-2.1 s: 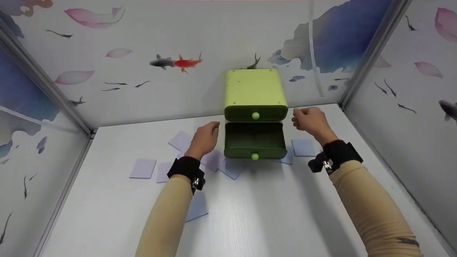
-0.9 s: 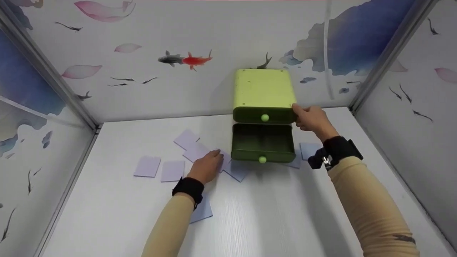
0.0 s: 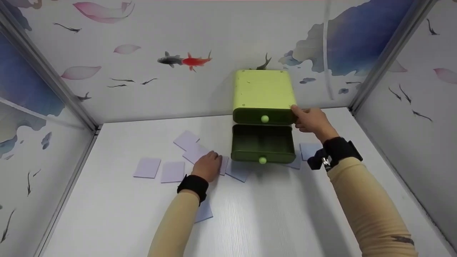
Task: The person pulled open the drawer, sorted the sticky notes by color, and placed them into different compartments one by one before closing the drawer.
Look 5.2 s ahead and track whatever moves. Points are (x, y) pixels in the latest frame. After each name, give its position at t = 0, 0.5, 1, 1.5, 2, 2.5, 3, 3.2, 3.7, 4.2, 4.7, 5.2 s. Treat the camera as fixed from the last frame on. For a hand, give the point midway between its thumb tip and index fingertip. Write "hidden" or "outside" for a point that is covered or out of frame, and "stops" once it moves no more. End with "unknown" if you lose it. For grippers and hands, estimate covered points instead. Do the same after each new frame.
purple sticky note pad: (222, 165) (221, 167) (220, 168) (215, 166) (212, 153) (219, 134) (239, 128) (247, 131) (253, 141) (252, 143) stops
left hand: (223, 161) (223, 163) (222, 163) (220, 157) (215, 144) (221, 125) (240, 121) (250, 124) (255, 134) (256, 137) (254, 139) (253, 141)

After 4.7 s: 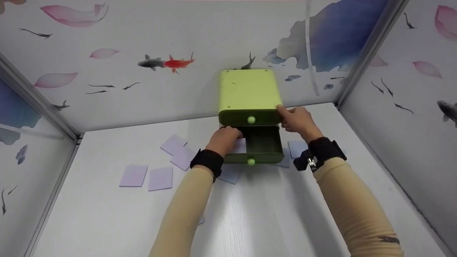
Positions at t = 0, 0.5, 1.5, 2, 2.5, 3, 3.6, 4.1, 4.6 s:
left hand: (242, 140) (241, 142) (208, 142) (174, 168) (169, 177) (170, 178) (170, 176) (170, 172) (174, 163)

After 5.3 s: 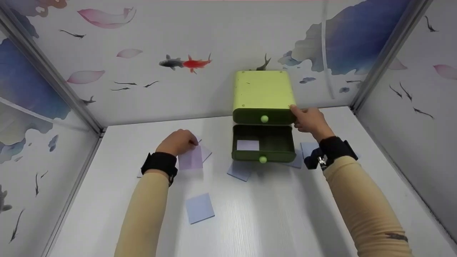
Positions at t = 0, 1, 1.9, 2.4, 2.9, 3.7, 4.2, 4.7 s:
purple sticky note pad: (190, 158) (226, 136) (244, 137) (248, 140) (250, 143) stops
left hand: (200, 146) (234, 126) (253, 126) (255, 131) (253, 138) (247, 139) (219, 144) (207, 157)

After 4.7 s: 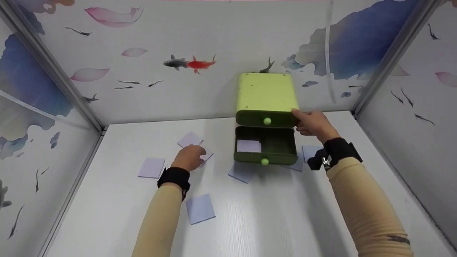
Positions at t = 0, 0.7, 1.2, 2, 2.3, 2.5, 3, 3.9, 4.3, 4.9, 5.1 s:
purple sticky note pad: (205, 156) (202, 150) (204, 155) (206, 161) (206, 162) (206, 161) (206, 161) (201, 154) (202, 147) (217, 133) (226, 130)
left hand: (208, 158) (202, 163) (204, 164) (205, 169) (205, 168) (205, 168) (204, 162) (201, 145) (202, 137) (216, 123) (225, 121)

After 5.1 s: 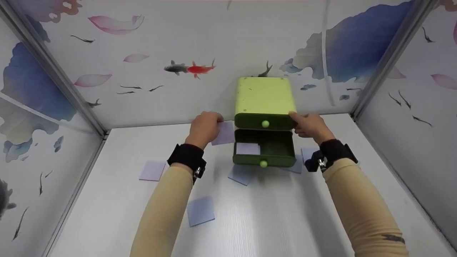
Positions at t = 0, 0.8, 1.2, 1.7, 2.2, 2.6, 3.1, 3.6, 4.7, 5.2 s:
purple sticky note pad: (224, 133) (261, 141) (273, 144) (275, 149) (275, 150) (271, 151) stops
left hand: (224, 124) (262, 131) (274, 135) (277, 141) (274, 146) (270, 146) (256, 143) (230, 139) (196, 155) (200, 156)

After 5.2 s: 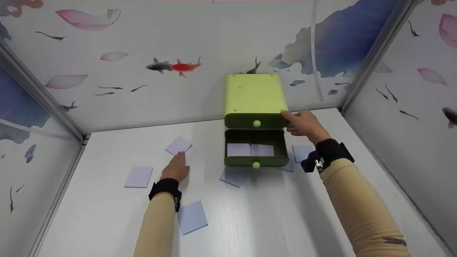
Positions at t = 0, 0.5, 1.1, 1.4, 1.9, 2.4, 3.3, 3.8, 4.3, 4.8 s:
purple sticky note pad: (179, 146) (182, 151) (186, 158) (186, 159) (188, 162) (189, 163) (188, 166) (193, 158) (199, 147) (207, 141)
left hand: (189, 159) (191, 161) (192, 164) (194, 166) (191, 165) (192, 162) (190, 155) (196, 146) (204, 136) (212, 129)

